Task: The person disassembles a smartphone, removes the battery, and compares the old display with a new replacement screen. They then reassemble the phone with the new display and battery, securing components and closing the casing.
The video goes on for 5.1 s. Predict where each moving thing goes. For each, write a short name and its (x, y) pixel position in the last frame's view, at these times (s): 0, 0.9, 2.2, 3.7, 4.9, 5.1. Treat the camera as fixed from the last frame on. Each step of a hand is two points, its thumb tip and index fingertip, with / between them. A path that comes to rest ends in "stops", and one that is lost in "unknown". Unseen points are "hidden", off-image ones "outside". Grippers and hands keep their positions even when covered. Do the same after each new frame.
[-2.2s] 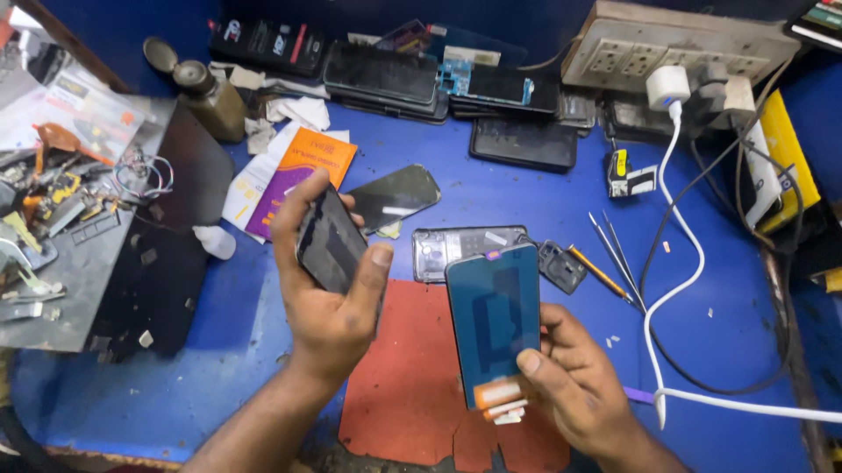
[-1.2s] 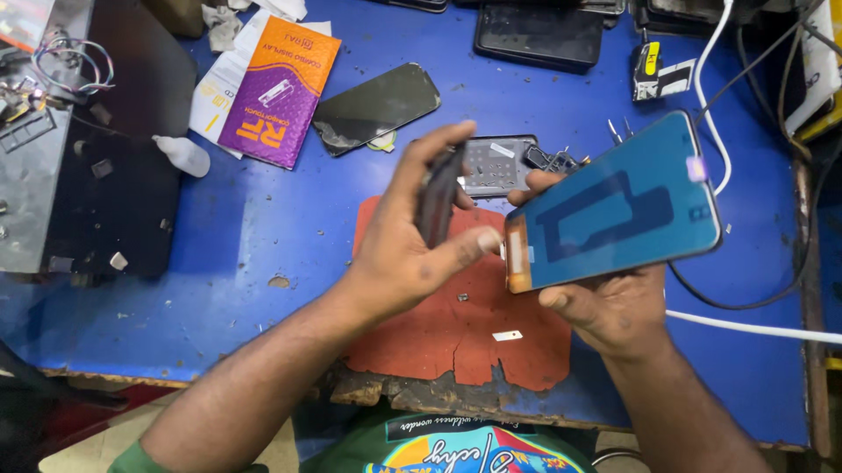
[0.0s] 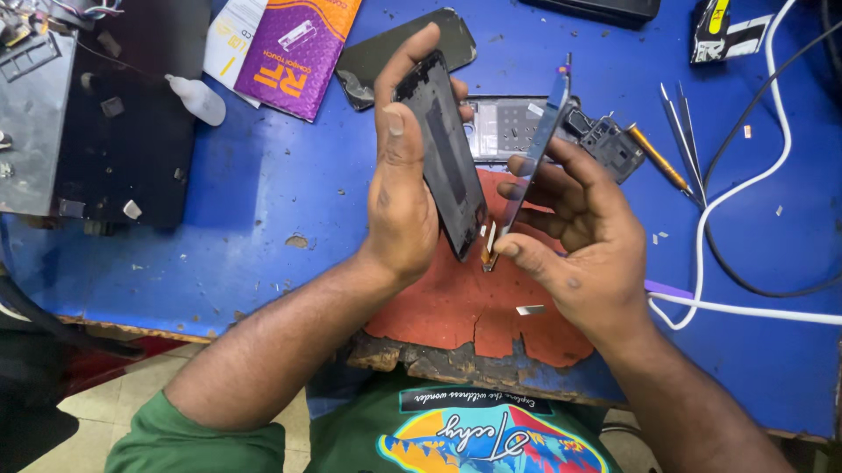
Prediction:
opened smartphone body with battery: (445, 155) (462, 168) (465, 176) (467, 171) (444, 154) (447, 157)
replacement display with blue backing: (533, 160) (507, 170) (515, 171) (549, 168) (606, 309) (616, 311)
left hand: (390, 120)/(421, 56) (435, 137)/(450, 65) (443, 149)/(456, 70) (438, 143)/(463, 65) (355, 88)/(446, 42) (360, 89)/(451, 43)
right hand: (504, 247)/(553, 139) (484, 253)/(519, 148) (495, 253)/(528, 151) (500, 248)/(564, 135) (556, 306)/(563, 268) (547, 301)/(575, 264)

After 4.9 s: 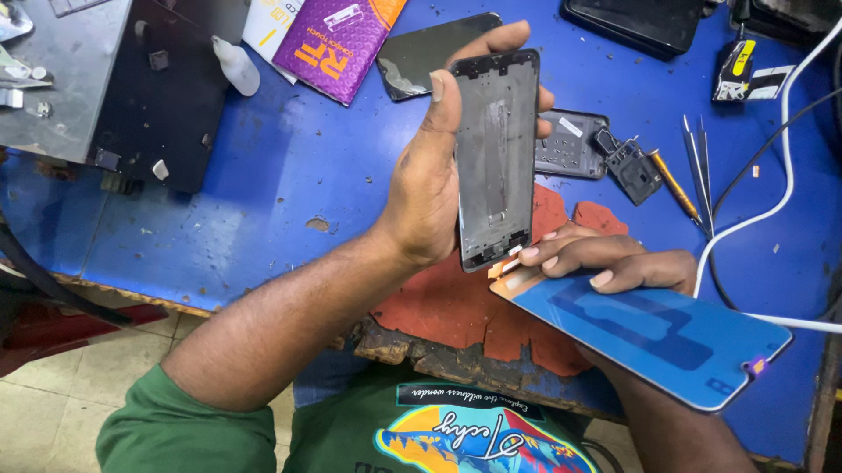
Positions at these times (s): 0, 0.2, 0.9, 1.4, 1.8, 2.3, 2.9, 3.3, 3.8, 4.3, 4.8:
opened smartphone body with battery: (496, 158) (499, 161) (506, 169) (512, 176) (515, 176) (506, 164) (522, 188) (515, 174) (504, 189) hidden hidden
replacement display with blue backing: (641, 328) (649, 331) (631, 330) (618, 321) (597, 308) (552, 191) (525, 186) (515, 174) (503, 186) (497, 168) (518, 163)
left hand: (425, 79)/(511, 48) (431, 80)/(517, 49) (442, 102)/(534, 66) (464, 134)/(545, 83) (462, 131)/(549, 86) (471, 102)/(549, 82) (548, 174)/(556, 92) (541, 159)/(554, 75) (524, 138)/(545, 102) (504, 107)/(517, 78) (539, 175)/(529, 123)
right hand: (590, 321)/(599, 284) (581, 315)/(608, 282) (568, 319)/(592, 292) (545, 302)/(585, 279) (528, 301)/(572, 274) (521, 249)/(596, 170) (509, 244)/(574, 167) (532, 244)/(528, 236) (528, 257)/(539, 254) (528, 258)/(532, 249) (571, 227)/(555, 231)

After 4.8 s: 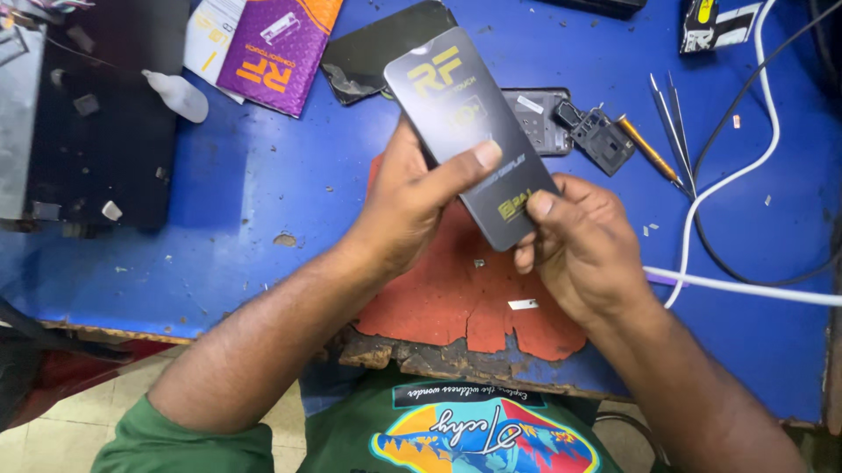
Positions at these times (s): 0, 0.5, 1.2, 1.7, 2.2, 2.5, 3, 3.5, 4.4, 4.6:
opened smartphone body with battery: hidden hidden hidden hidden (504, 126) (552, 155) (579, 154) (498, 154) (458, 162) (467, 170)
replacement display with blue backing: (471, 138) (489, 131) (496, 127) (503, 107) (525, 111) (574, 160) (558, 131) (543, 103) hidden hidden
left hand: (487, 149)/(476, 94) (495, 159)/(491, 127) (509, 174)/(502, 137) (514, 178)/(490, 82) (538, 222)/(510, 68) (543, 257)/(531, 103) (510, 158)/(535, 93) (481, 132)/(549, 148) (417, 89)/(458, 56) (442, 93)/(461, 61)
right hand: (539, 197)/(525, 204) (545, 182)/(531, 182) (552, 181)/(538, 199) (515, 209)/(546, 124) (504, 242)/(544, 127) (507, 243)/(538, 138) (630, 237)/(524, 172) (590, 177)/(486, 189) (498, 238)/(512, 212) (489, 235)/(494, 216)

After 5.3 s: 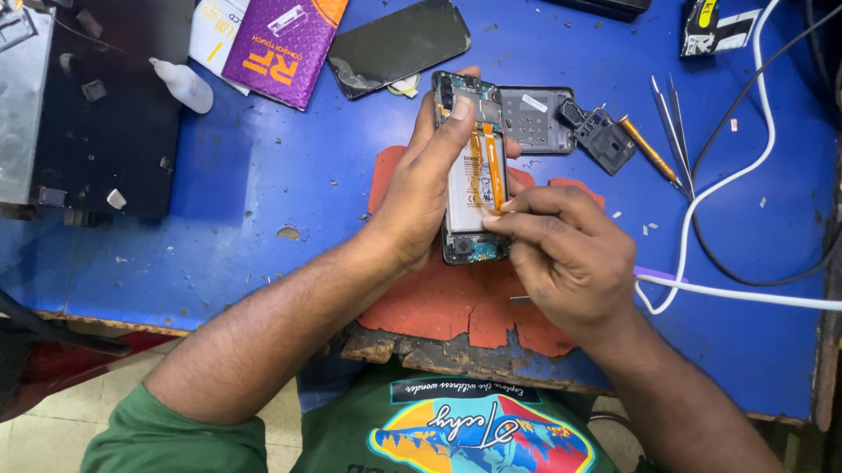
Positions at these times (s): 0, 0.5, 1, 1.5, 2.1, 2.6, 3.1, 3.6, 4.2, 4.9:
left hand: (456, 100)/(473, 68) (461, 105)/(468, 73) (475, 114)/(481, 82) (477, 113)/(484, 75) (466, 107)/(470, 65) (455, 105)/(465, 70) (454, 107)/(462, 68) (456, 112)/(460, 70) (452, 107)/(462, 55) (486, 177)/(455, 53)
right hand: (513, 230)/(497, 217) (506, 245)/(501, 230) (502, 248)/(508, 234) (501, 245)/(505, 228) (493, 238)/(501, 223) (509, 248)/(504, 233) (505, 247)/(500, 234) (495, 249)/(493, 234) (494, 248)/(491, 236) (504, 238)/(505, 224)

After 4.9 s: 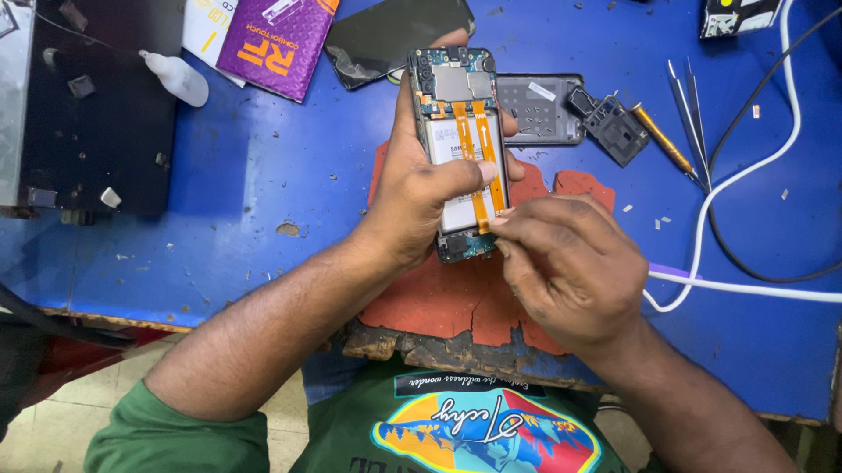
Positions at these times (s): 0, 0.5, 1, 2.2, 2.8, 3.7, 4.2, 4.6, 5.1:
opened smartphone body with battery: (460, 155) (462, 155) (466, 160) (463, 162) (487, 178) (483, 168) (502, 145) (513, 177) (538, 231)
left hand: (487, 172)/(453, 40) (480, 169)/(454, 42) (481, 162)/(462, 49) (473, 149)/(459, 71) (482, 130)/(490, 122) (499, 178)/(465, 36) (526, 179)/(448, 16) (513, 243)/(504, 35) (524, 303)/(574, 135)
right hand: (506, 236)/(506, 223) (487, 250)/(486, 226) (479, 255)/(489, 226) (494, 243)/(498, 218) (514, 232)/(528, 205) (511, 243)/(514, 234) (526, 212)/(550, 192) (553, 241)/(571, 202) (550, 219)/(567, 206)

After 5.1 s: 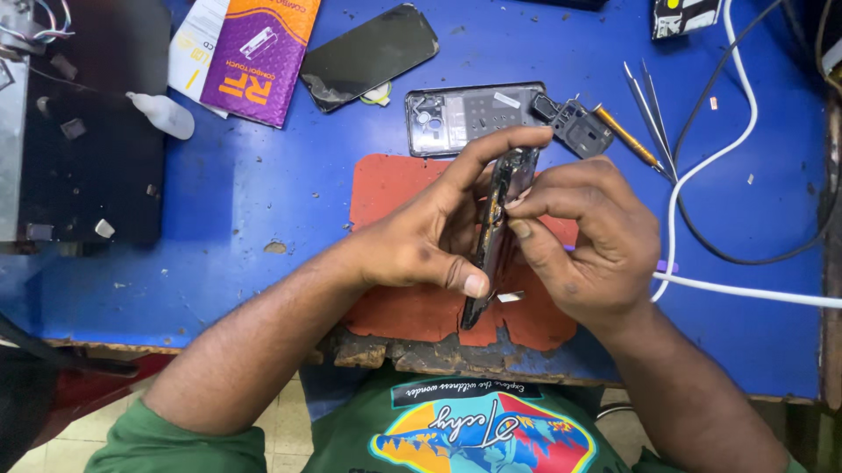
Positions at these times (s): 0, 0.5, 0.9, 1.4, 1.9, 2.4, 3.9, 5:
opened smartphone body with battery: (497, 230) (500, 232) (500, 225) (494, 219) (498, 218) (490, 194) (511, 198) (508, 197)
left hand: (485, 298)/(526, 138) (497, 300)/(530, 141) (492, 287)/(524, 130) (489, 284)/(516, 120) (494, 283)/(517, 110) (520, 242)/(480, 81) (526, 252)/(506, 95) (528, 252)/(507, 92)
right hand: (513, 218)/(525, 205) (521, 222)/(530, 209) (539, 212)/(543, 200) (519, 215)/(508, 191) (514, 215)/(507, 186) (517, 206)/(513, 195) (523, 214)/(524, 216) (522, 213)/(526, 217)

